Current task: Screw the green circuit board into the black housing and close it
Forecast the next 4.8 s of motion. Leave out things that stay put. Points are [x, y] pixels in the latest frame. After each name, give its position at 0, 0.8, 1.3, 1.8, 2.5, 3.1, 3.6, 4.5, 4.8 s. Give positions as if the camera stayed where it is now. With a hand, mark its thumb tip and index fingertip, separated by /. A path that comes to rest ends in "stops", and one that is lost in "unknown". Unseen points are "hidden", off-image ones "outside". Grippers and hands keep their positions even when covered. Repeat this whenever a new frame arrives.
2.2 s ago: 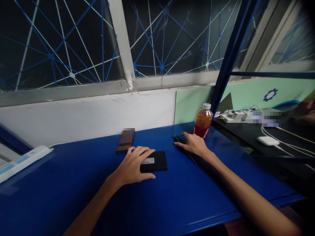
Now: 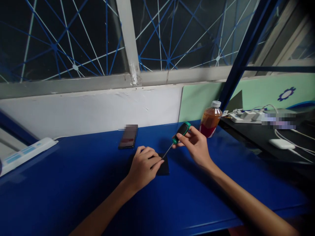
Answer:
black rectangular housing: [150, 165] [150, 165] [149, 159] stops
green and black screwdriver: [177, 138] [185, 135] [187, 131] [186, 131] [187, 132] stops
left hand: [162, 160]/[163, 164] [167, 177]/[169, 153] [164, 168]/[161, 146] [163, 166]/[160, 144] [163, 168]/[161, 146] stops
right hand: [179, 135]/[182, 135] [186, 131]/[189, 130] [189, 128]/[191, 127] [189, 129]/[192, 127] [190, 127]/[193, 118] [193, 129]/[196, 121] [190, 130]/[195, 121] [190, 129]/[196, 121] [191, 129]/[194, 123]

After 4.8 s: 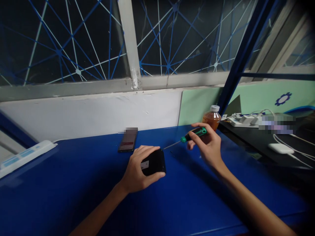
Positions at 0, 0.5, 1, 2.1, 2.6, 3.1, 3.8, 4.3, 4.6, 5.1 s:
black rectangular housing: [148, 163] [147, 164] [147, 163] [148, 164] [148, 165] [148, 164] [148, 164] [147, 168] [146, 170] [145, 171]
left hand: [163, 174]/[161, 149] [163, 173]/[161, 148] [162, 172]/[160, 149] [163, 173]/[160, 149] [163, 174]/[162, 150] [163, 173]/[161, 150] [163, 173]/[161, 150] [163, 178]/[164, 155] [163, 181]/[166, 158] [165, 181]/[165, 159]
right hand: [191, 133]/[194, 127] [189, 133]/[193, 127] [187, 134]/[192, 127] [190, 132]/[191, 125] [188, 133]/[193, 126] [185, 136]/[192, 128] [185, 136]/[190, 126] [188, 133]/[192, 130] [189, 135]/[192, 132] [187, 136]/[190, 134]

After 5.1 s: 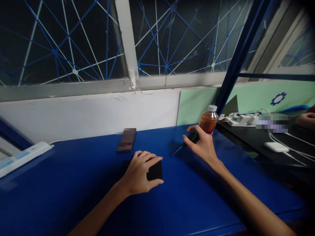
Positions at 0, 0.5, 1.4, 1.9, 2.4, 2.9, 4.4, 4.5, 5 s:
black rectangular housing: [144, 171] [144, 171] [145, 171] [144, 171] [144, 171] [144, 171] [144, 171] [145, 167] [145, 160]
green and black screwdriver: [187, 142] [184, 144] [182, 148] [182, 148] [182, 148] [183, 147] [187, 144] stops
left hand: [163, 182]/[164, 159] [160, 167]/[162, 162] [161, 166]/[163, 166] [161, 166]/[163, 167] [161, 166]/[164, 167] [161, 166]/[164, 166] [164, 178]/[165, 155] [162, 172]/[162, 150] [159, 165]/[158, 146]
right hand: [185, 136]/[188, 134] [181, 136]/[187, 134] [180, 139]/[185, 136] [180, 141]/[183, 137] [180, 142]/[184, 136] [181, 141]/[185, 135] [184, 137]/[189, 134] stops

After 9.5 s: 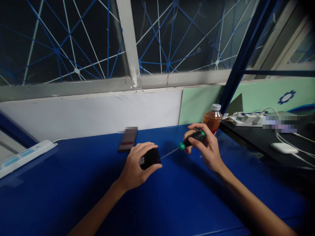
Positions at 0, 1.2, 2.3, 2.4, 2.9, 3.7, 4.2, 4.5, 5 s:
black rectangular housing: [145, 159] [145, 160] [145, 160] [145, 160] [145, 160] [146, 169] [146, 167] [146, 169] [142, 179]
left hand: [160, 165]/[158, 148] [161, 165]/[158, 147] [160, 165]/[158, 148] [160, 166]/[158, 149] [161, 165]/[158, 149] [162, 176]/[166, 157] [160, 176]/[164, 166] [160, 176]/[164, 163] [156, 165]/[162, 157]

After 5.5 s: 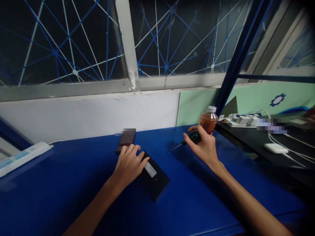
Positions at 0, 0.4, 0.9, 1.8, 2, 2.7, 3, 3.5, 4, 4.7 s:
green and black screwdriver: [186, 141] [186, 142] [184, 143] [180, 148] [180, 147] [180, 148] [178, 148] [181, 147] [194, 136] [191, 139]
left hand: [148, 157]/[147, 154] [152, 161]/[152, 152] [153, 160]/[156, 153] [157, 164]/[158, 164] [156, 163]/[159, 165] [156, 162]/[157, 165] [157, 163]/[157, 165] [155, 162]/[158, 163] [168, 156]/[167, 155] [163, 188]/[164, 160]
right hand: [186, 135]/[189, 134] [186, 135]/[189, 134] [184, 136]/[188, 135] [179, 140]/[184, 138] [180, 140]/[184, 137] [178, 142]/[183, 138] [178, 141]/[182, 139] [181, 138]/[185, 137] [196, 127]/[201, 128] [191, 130]/[197, 131]

